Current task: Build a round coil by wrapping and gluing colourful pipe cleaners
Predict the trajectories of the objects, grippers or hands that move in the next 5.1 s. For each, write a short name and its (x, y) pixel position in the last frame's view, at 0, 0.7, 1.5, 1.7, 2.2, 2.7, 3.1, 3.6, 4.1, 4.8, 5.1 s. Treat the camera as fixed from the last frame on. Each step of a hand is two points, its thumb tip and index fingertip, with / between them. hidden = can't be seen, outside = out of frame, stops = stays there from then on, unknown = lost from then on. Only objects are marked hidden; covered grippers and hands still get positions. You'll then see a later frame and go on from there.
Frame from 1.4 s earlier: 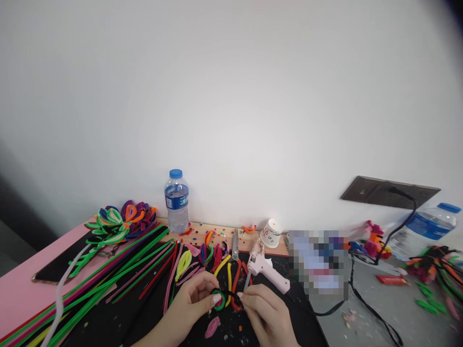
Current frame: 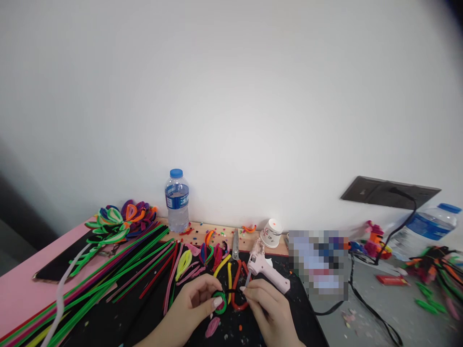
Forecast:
left hand: (223, 299)/(220, 295) (221, 294)/(218, 290) (221, 292)/(217, 289) (221, 292)/(217, 287) (220, 297)/(220, 285) (222, 304)/(222, 289) (224, 313)/(222, 293) (226, 320)/(222, 292) stops
right hand: (250, 294)/(242, 301) (247, 303)/(236, 306) (240, 309)/(231, 313) (237, 309)/(231, 313) (238, 308)/(232, 317) (239, 308)/(232, 317) (239, 309)/(232, 316) (240, 308)/(231, 317) (240, 310)/(231, 321) (243, 299)/(237, 314) (241, 303)/(235, 316)

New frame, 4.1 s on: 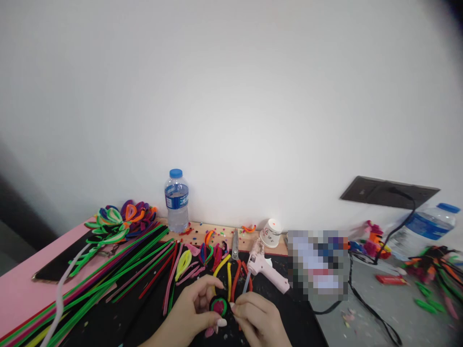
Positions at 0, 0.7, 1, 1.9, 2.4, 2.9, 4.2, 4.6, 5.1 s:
pink, green and black pipe cleaner coil: (218, 307) (222, 302) (222, 304) (220, 309) (220, 309) (220, 308) (221, 310) (228, 298) (234, 289)
left hand: (226, 321)/(221, 292) (225, 321)/(223, 288) (226, 320)/(224, 291) (226, 328)/(223, 303) (226, 326)/(225, 288) (226, 324)/(224, 278) (223, 326)/(226, 277) (226, 330)/(220, 269) (211, 271)/(211, 268)
right hand: (239, 310)/(231, 321) (243, 299)/(237, 314) (240, 302)/(234, 316) (239, 309)/(231, 318) (240, 306)/(234, 317) (240, 311)/(229, 314) (223, 322)/(231, 325) (232, 304)/(235, 314) (239, 294)/(241, 307)

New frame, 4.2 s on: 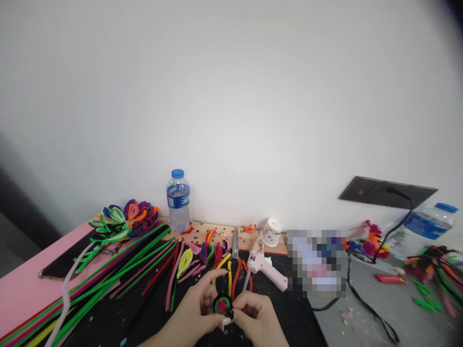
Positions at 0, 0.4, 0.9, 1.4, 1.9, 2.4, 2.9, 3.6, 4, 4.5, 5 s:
pink, green and black pipe cleaner coil: (222, 307) (229, 294) (234, 285) (233, 288) stops
left hand: (224, 321)/(226, 274) (227, 324)/(221, 266) (212, 268)/(213, 266) (212, 268)/(202, 285) (211, 268)/(198, 287) (205, 262)/(205, 289) (214, 270)/(210, 279) (208, 265)/(196, 288) (200, 257)/(197, 283) (213, 268)/(212, 280) (217, 278)/(213, 278)
right hand: (224, 317)/(231, 321) (233, 300)/(236, 310) (239, 291)/(241, 304) stops

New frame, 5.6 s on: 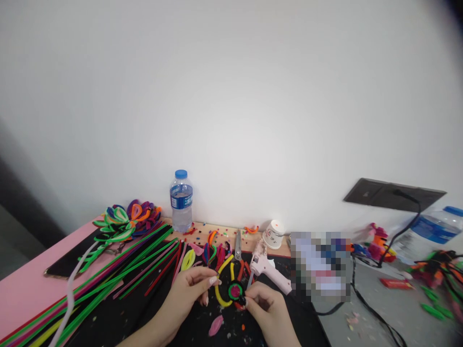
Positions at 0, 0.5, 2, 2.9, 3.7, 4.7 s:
left hand: (218, 275)/(217, 275) (208, 260)/(206, 279) (227, 303)/(225, 310) (210, 264)/(200, 288) (221, 286)/(226, 287) (218, 293)/(220, 282)

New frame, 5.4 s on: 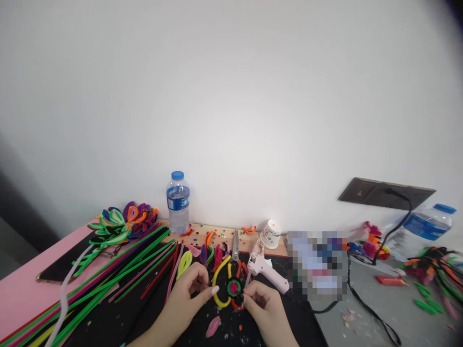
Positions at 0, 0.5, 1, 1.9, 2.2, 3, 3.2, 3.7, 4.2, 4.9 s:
left hand: (215, 286)/(205, 289) (212, 286)/(200, 288) (205, 279)/(201, 279) (213, 279)/(211, 261) (211, 274)/(210, 281) (203, 262)/(197, 282) (207, 264)/(196, 282) (208, 276)/(198, 275) (214, 278)/(207, 256) (217, 287)/(203, 289)

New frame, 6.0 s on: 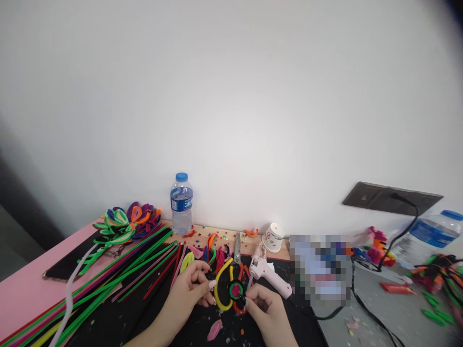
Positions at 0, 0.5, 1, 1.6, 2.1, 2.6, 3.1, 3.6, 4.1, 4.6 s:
pink, green and black pipe cleaner coil: (236, 290) (236, 291) (236, 290) (236, 290) (236, 291) (236, 290) (236, 290) (236, 291) (231, 300) (224, 317)
left hand: (217, 279)/(210, 272) (219, 281)/(210, 270) (218, 280)/(210, 268) (209, 264)/(208, 270) (214, 273)/(207, 267) (217, 280)/(209, 273) (213, 268)/(210, 276) (213, 271)/(213, 269) (225, 312)/(230, 285) (221, 330)/(228, 314)
right hand: (239, 298)/(247, 308) (239, 298)/(248, 308) (239, 299)/(248, 308) (239, 299)/(248, 308) (239, 298)/(248, 308) (240, 298)/(249, 308) (239, 298)/(247, 308) (239, 297)/(247, 309) (234, 311)/(244, 317) (228, 326)/(240, 328)

